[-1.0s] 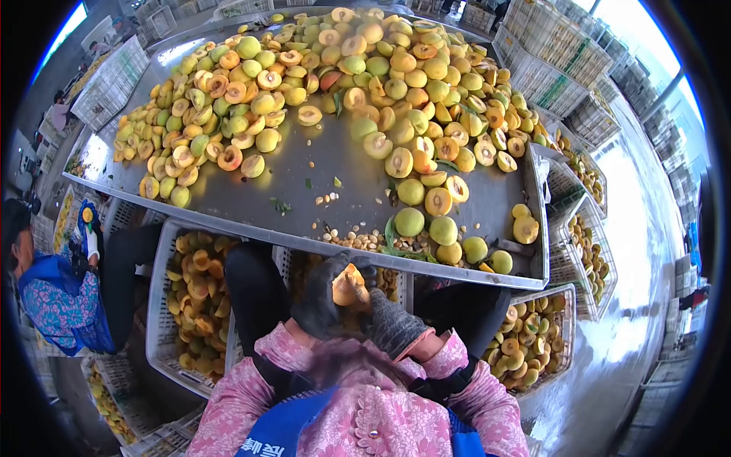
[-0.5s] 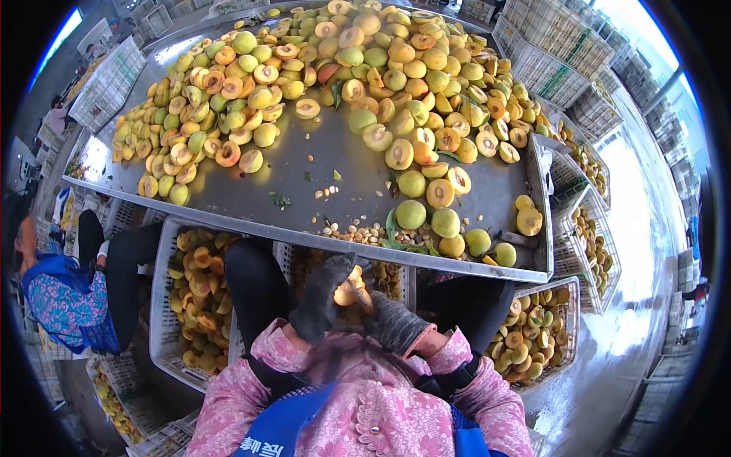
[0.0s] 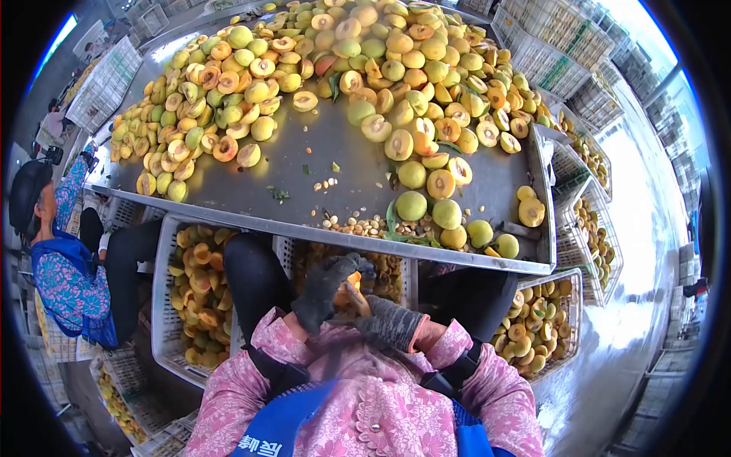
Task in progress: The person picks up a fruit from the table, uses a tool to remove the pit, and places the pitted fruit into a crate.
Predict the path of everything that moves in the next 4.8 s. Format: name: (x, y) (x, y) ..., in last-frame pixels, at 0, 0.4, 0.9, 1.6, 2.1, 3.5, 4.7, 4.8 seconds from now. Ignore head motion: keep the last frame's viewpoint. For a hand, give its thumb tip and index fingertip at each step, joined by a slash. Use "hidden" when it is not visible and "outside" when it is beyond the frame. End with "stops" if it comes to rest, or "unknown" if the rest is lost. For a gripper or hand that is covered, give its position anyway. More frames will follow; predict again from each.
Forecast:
wooden-handled pitting tool: (358, 300) (356, 303) (352, 299) (354, 299) (355, 305) (388, 291) (370, 279) (381, 277)
yellow-green peach half: (376, 127) (376, 127) (376, 127) (376, 127) (376, 127) (389, 132) (362, 256) (352, 257)
left hand: (357, 273)/(362, 263) (360, 285)/(360, 267) (345, 263)/(351, 259) (346, 270)/(346, 252) (340, 270)/(345, 256) (396, 141)/(385, 128) (369, 267)/(364, 247) (366, 259)/(362, 238)
right hand: (345, 325)/(338, 301) (342, 324)/(341, 303) (344, 325)/(340, 313) (350, 316)/(339, 312) (355, 324)/(344, 319) (390, 305)/(386, 290) (364, 301)/(364, 283) (371, 304)/(375, 282)

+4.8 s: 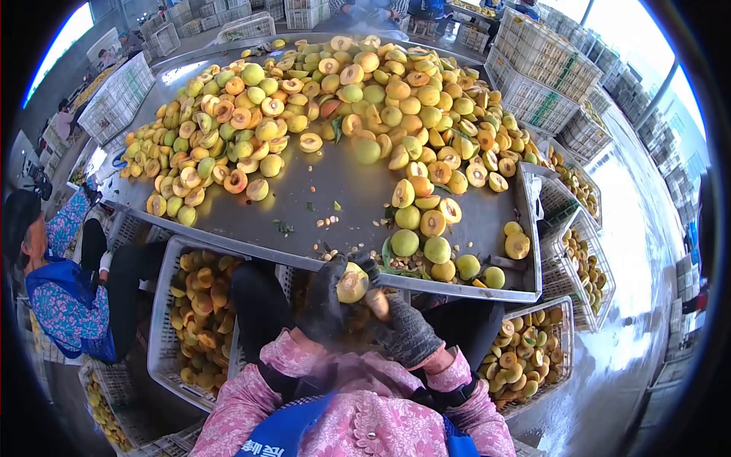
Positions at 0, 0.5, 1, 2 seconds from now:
wooden-handled pitting tool: (377, 303) (373, 303) (363, 312) (350, 324)
yellow-green peach half: (352, 284) (358, 297) (357, 297) (343, 307)
left hand: (364, 287)/(361, 269) (360, 288)/(370, 276) (365, 304)/(364, 282) (344, 292)/(359, 292)
right hand: (367, 326)/(371, 307) (365, 322)/(364, 297) (358, 333)/(353, 314) (340, 344)/(331, 329)

